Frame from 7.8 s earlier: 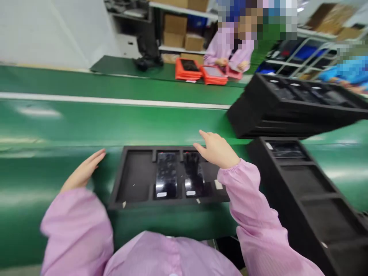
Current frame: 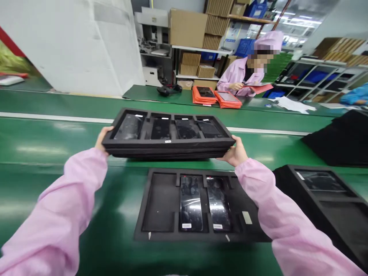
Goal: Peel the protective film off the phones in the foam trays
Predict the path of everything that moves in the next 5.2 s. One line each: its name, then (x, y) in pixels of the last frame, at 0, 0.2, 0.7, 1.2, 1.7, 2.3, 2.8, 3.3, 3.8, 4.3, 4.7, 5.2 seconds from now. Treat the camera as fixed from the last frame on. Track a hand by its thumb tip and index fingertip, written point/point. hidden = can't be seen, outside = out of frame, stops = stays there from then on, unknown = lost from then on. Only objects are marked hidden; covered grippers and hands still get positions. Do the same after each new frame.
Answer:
black foam tray: (204, 205) (204, 205) (204, 205) (189, 212) (197, 207) stops
stack of black foam trays with phones: (169, 135) (187, 140) (233, 146) stops
clear protective film with red tab: (191, 203) (191, 203) (191, 203) (191, 203) (191, 203) (182, 208) (187, 205) (189, 205) (190, 204) (181, 209) (177, 210) (170, 224)
right hand: (231, 137)/(225, 144) (244, 145)/(233, 149) (258, 170)/(257, 168) (235, 203)/(243, 193) (172, 189)/(172, 184) (185, 188)/(184, 190) (192, 187)/(192, 190) (192, 184)/(193, 188) (191, 184)/(193, 187) (186, 192)/(185, 192) (179, 207)/(170, 208) (174, 219)/(169, 224)

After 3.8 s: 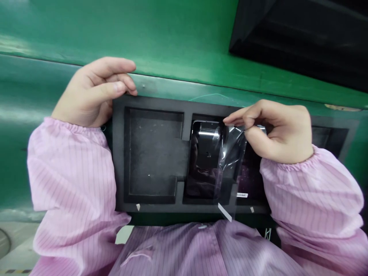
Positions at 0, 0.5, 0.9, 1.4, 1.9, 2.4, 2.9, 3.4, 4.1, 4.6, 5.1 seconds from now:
black smartphone: (252, 169) (252, 169) (252, 169) (252, 169) (252, 169) (252, 169) (252, 169) (252, 169) (252, 169) (252, 169) (236, 165)
clear protective film with red tab: (231, 165) (210, 170) (201, 167) (184, 175) (189, 157) (217, 165) (189, 168) stops
clear protective film with red tab: (252, 169) (252, 169) (252, 169) (252, 169) (252, 169) (252, 169) (252, 169) (252, 169) (242, 168) (265, 170) (265, 174)
left hand: (132, 88)/(131, 66) (131, 87)/(130, 69) (132, 87)/(130, 76) (134, 88)/(126, 75) (145, 96)/(143, 76) (200, 148)/(208, 95) (191, 146)/(195, 94) (209, 120)/(213, 97) (209, 127)/(225, 103) (211, 127)/(232, 112) (229, 129)/(232, 128)
right hand: (244, 125)/(250, 135) (228, 141)/(225, 142) (210, 176)/(189, 175) (195, 189)/(184, 188) (205, 179)/(190, 172) (223, 134)/(209, 133) (239, 125)/(234, 113) (244, 135)/(243, 123) (261, 137)/(258, 145) (278, 140)/(285, 146) (277, 141)/(285, 147)

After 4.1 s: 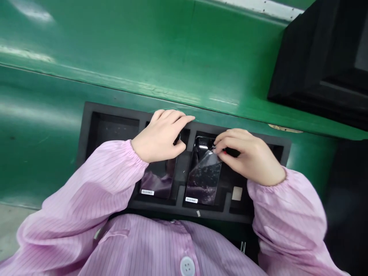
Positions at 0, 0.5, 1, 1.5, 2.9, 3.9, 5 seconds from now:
clear protective film with red tab: (205, 175) (223, 177) (223, 178) (222, 173) (218, 172) (214, 171) (214, 182)
left hand: (179, 138)/(194, 119) (181, 138)/(199, 127) (194, 141)/(202, 140) (194, 144)/(208, 139) (191, 211)/(211, 155) (194, 156)/(200, 129) (208, 168)/(214, 147)
right hand: (219, 149)/(218, 155) (231, 151)/(236, 157) (230, 152)/(236, 157) (228, 154)/(235, 158) (233, 156)/(238, 159) (232, 156)/(233, 159) (243, 161)/(234, 166)

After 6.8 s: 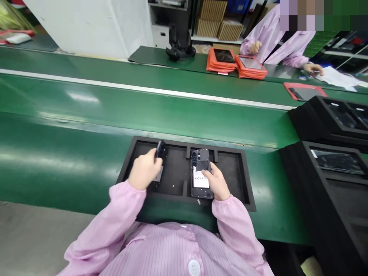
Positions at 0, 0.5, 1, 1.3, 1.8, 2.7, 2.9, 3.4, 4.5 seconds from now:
black foam tray: (187, 173) (187, 173) (191, 180) (200, 174) (199, 175) (191, 168) (191, 168) (191, 168) (194, 166)
black smartphone: (201, 173) (166, 174) (185, 172) stops
right hand: (203, 170)/(202, 164) (170, 181)/(179, 159) (242, 184)/(252, 173) (220, 159)/(224, 149) (183, 146)/(186, 143) (186, 144)/(188, 138) stops

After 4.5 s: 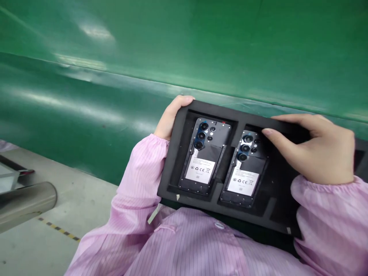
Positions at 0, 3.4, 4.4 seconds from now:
black foam tray: (270, 172) (261, 167) (260, 166)
left hand: (189, 95)/(193, 103) (182, 118)/(182, 89) (182, 119)/(173, 91)
right hand: (265, 129)/(273, 119) outside outside

